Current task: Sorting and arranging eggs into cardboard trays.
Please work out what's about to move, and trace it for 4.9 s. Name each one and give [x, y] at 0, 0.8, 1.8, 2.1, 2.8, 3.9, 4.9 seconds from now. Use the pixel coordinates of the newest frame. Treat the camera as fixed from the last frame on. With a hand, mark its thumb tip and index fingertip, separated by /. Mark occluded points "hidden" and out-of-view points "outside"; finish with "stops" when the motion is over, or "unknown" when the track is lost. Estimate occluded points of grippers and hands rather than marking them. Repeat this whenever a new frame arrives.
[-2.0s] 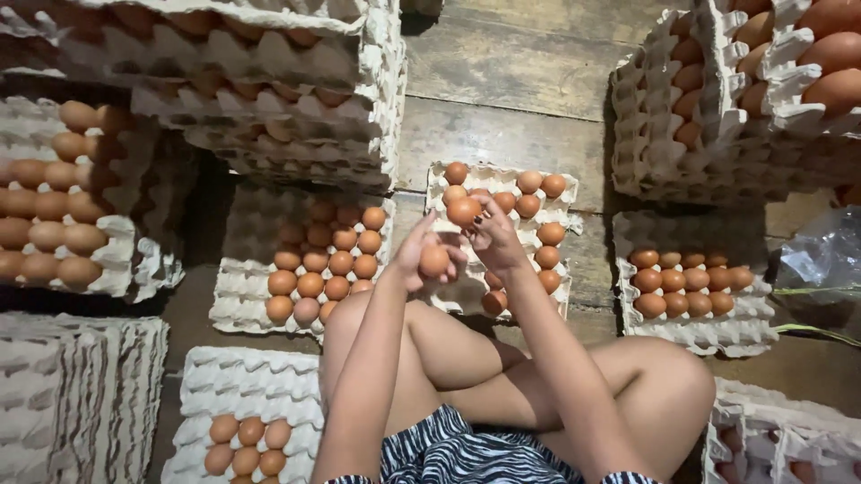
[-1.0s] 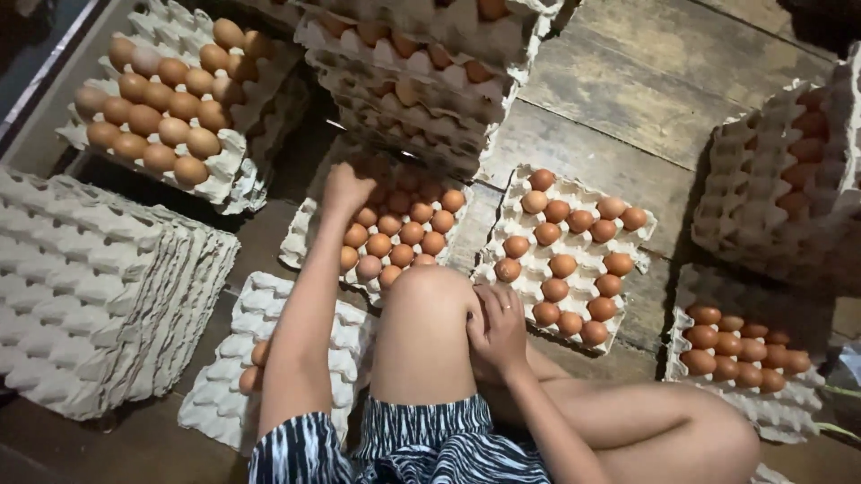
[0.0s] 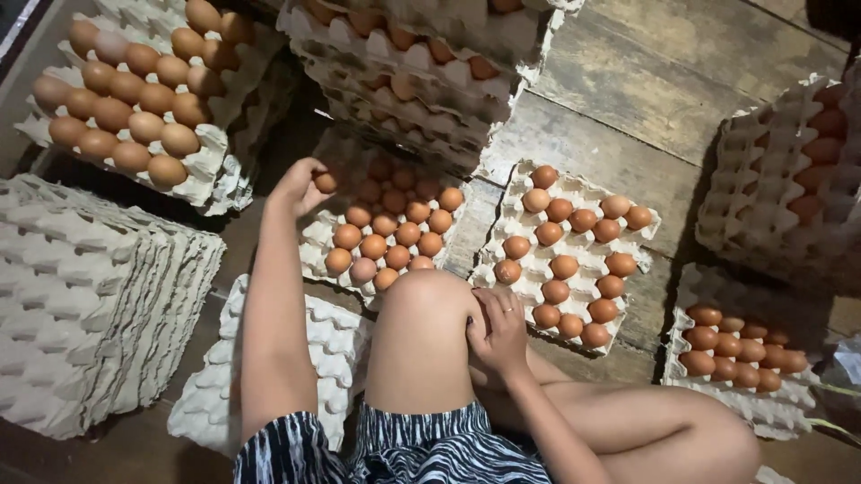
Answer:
orange-brown egg: [564, 266] [564, 266] [564, 266] [564, 266] [559, 267] [528, 247] [524, 266]
pale tan egg: [615, 207] [615, 207] [615, 207] [615, 207] [615, 207] [617, 210] [599, 245]
left hand: [330, 164]/[334, 168] [352, 176]/[343, 157] [538, 284]/[523, 258] [527, 269]/[508, 246] [541, 269]/[526, 244] [548, 238]/[547, 236] [539, 249]/[557, 253]
right hand: [470, 317]/[473, 290] [474, 322]/[479, 296] [607, 344]/[626, 336] [629, 303]/[635, 291] [565, 289]/[581, 277] [620, 230]/[638, 207] [628, 239]/[614, 220]

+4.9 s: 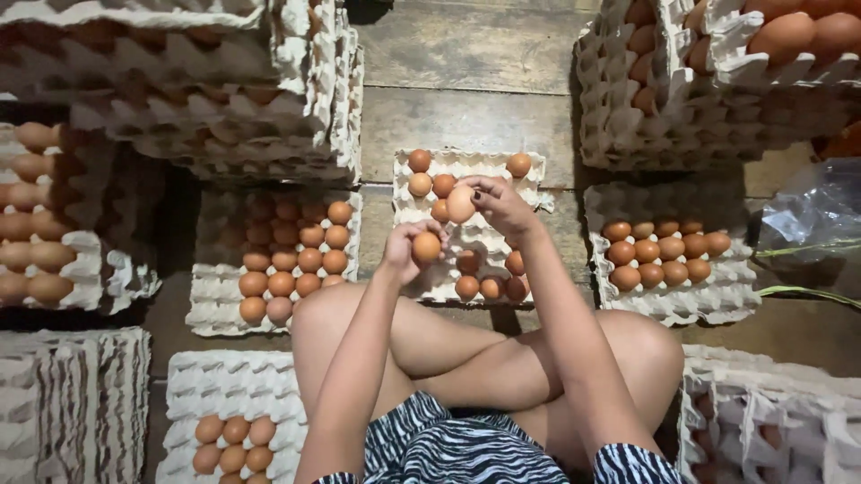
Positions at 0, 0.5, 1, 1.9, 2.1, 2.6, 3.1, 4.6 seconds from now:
orange-brown egg: [426, 246] [398, 334] [216, 297] [194, 281] [206, 279] [228, 282] stops
pale tan egg: [460, 203] [418, 306] [200, 267] [228, 260] stops
left hand: [421, 226]/[439, 224] [412, 299]/[428, 292] [202, 267]/[194, 263] [163, 274]/[182, 262] [205, 275]/[196, 266] [235, 280]/[220, 273] [231, 277]/[214, 272] [447, 273]/[447, 259]
right hand: [469, 190]/[457, 177] [428, 296]/[421, 273] [399, 344]/[399, 322] [400, 346]/[401, 320] [398, 346]/[401, 320] [401, 344]/[401, 320] [402, 346]/[403, 321] [515, 264]/[535, 238]

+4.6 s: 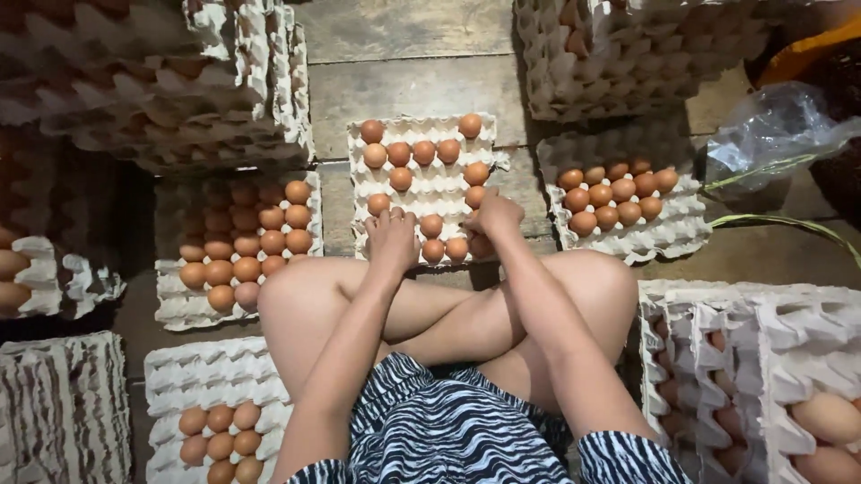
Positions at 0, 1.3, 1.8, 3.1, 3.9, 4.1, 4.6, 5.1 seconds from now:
brown egg: [476, 222] [383, 210] [383, 206] [201, 295] [204, 297] [203, 297] [197, 297] [195, 302]
reddish-brown egg: [424, 152] [420, 152] [418, 168] [376, 236] [183, 203] [188, 202] hidden hidden
left hand: [412, 238]/[410, 225] [368, 192]/[388, 194] [365, 195]/[382, 187] [211, 300]/[182, 286] [201, 298]/[192, 291] [202, 300]/[191, 293] [184, 298]/[182, 289] [253, 278]/[253, 279]
right hand: [476, 222]/[494, 195] [429, 160]/[420, 134] [410, 181]/[420, 151] [373, 225]/[363, 225] [172, 213]/[167, 190] [203, 231]/[177, 198] [225, 260]/[224, 250] [355, 324]/[334, 285]

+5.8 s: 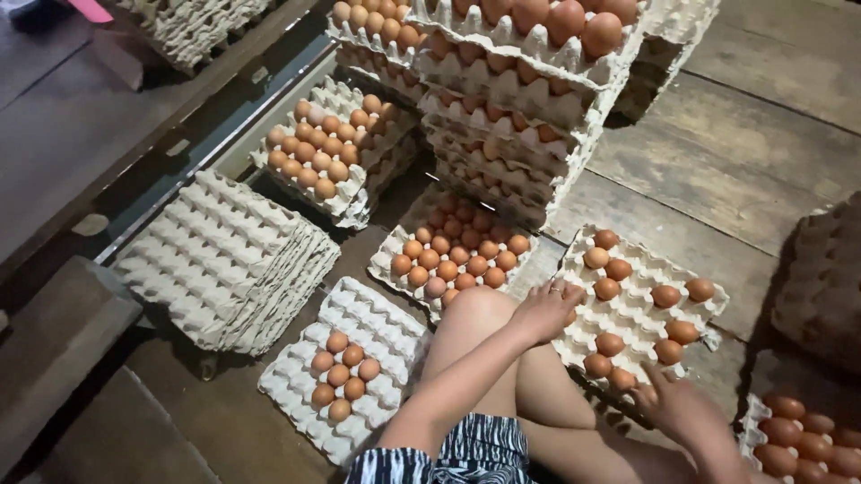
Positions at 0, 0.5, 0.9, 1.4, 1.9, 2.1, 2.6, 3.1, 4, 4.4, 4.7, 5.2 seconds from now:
reddish-brown egg: [605, 238] [605, 238] [605, 238] [605, 238] [605, 238] [605, 238] [608, 235] [581, 236] [388, 238] stops
pale tan egg: [596, 257] [596, 257] [596, 257] [596, 257] [596, 257] [597, 255] [576, 256] [556, 258] [431, 254] [380, 252] stops
left hand: [570, 312]/[577, 299] [561, 339]/[574, 327] [567, 324]/[578, 320] [566, 326]/[575, 322] [591, 277]/[580, 267] [606, 254]/[590, 241] [613, 245]/[598, 229] [573, 229]/[578, 229] [393, 244]/[384, 231] [395, 247]/[377, 229] [383, 260]/[374, 244] [384, 261]/[377, 249]
right hand: [638, 389]/[640, 360] [587, 370]/[606, 352] [592, 366]/[598, 344] [594, 357]/[593, 342] [593, 355]/[593, 350] [590, 360]/[592, 350] [588, 355]/[591, 348] [586, 355]/[595, 343] [578, 363]/[593, 341] stops

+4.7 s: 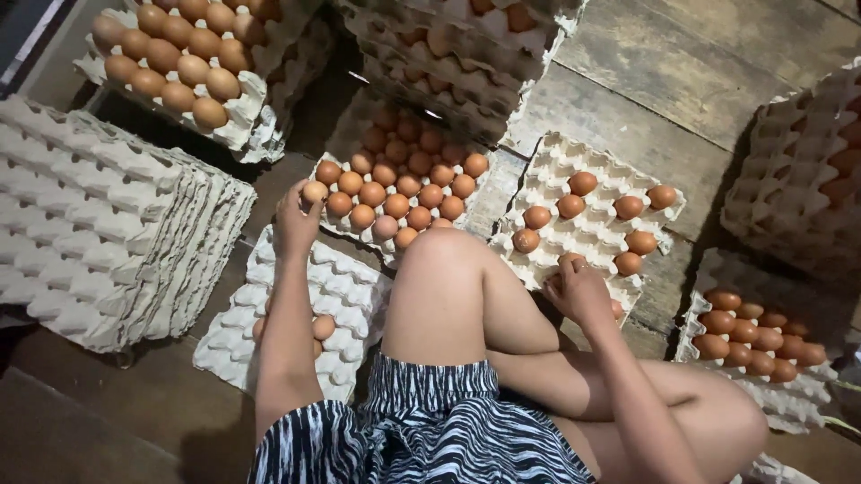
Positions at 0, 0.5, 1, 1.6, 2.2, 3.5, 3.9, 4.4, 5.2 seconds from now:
brown egg: hidden hidden hidden [576, 289] [575, 277] [594, 250] [587, 247] [448, 173] hidden
brown egg: hidden hidden hidden [599, 300] [618, 293] hidden [590, 284] [580, 276] [577, 265]
left hand: [322, 201]/[306, 181] [323, 200]/[311, 186] [335, 176]/[315, 151] [565, 265]/[579, 249] [578, 291]/[570, 261] [598, 260]/[587, 236] [579, 253]/[585, 242] [440, 173]/[443, 161] [348, 116]/[344, 122]
right hand: [549, 288]/[564, 265] [550, 288]/[565, 264] [564, 287]/[569, 276] [644, 309]/[657, 295] [599, 301]/[610, 279] [617, 254]/[589, 263] [614, 256]/[581, 261] [580, 276]/[565, 256] [575, 276]/[571, 254]

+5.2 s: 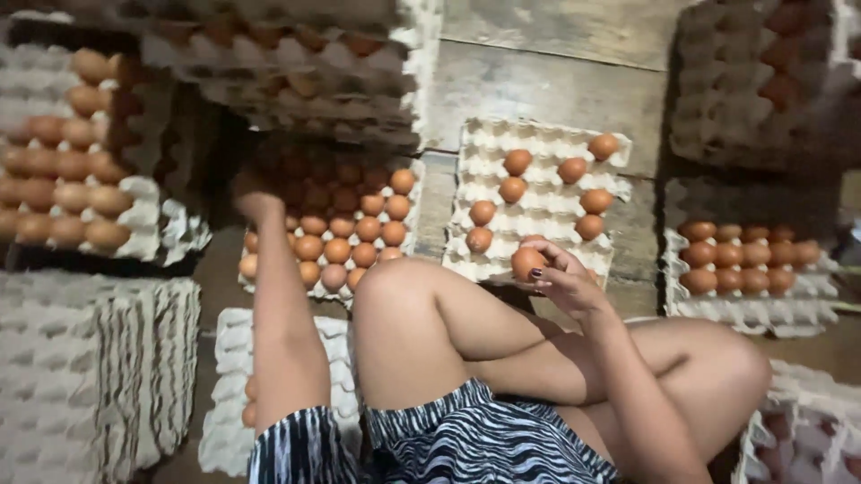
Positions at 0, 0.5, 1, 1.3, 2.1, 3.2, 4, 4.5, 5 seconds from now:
brown egg: [529, 263] [750, 246] [733, 197] [734, 201] [741, 212] [741, 212] [741, 212] hidden hidden
brown egg: [589, 276] [589, 276] [589, 276] [589, 276] hidden [613, 261] [723, 399] outside outside
brown egg: [482, 212] [482, 212] [482, 212] [482, 212] [482, 212] [494, 215] [532, 256] [753, 447] outside
speckled brown egg: [478, 239] [478, 239] [478, 239] [481, 236] hidden hidden [493, 235] [469, 222] [497, 232]
left hand: [263, 173]/[262, 179] [375, 204]/[336, 183] [511, 235]/[503, 207] [499, 230]/[482, 200] [515, 233]/[485, 209] [504, 206]/[513, 209] [533, 238]/[553, 252] [487, 248]/[476, 217] [543, 264]/[539, 252]
right hand: [534, 270]/[526, 246] [714, 253]/[729, 222] [705, 201]/[718, 186] [701, 202]/[714, 204] [576, 273]/[582, 265] [596, 271]/[585, 249] [538, 276]/[542, 245] [765, 479]/[844, 470] outside

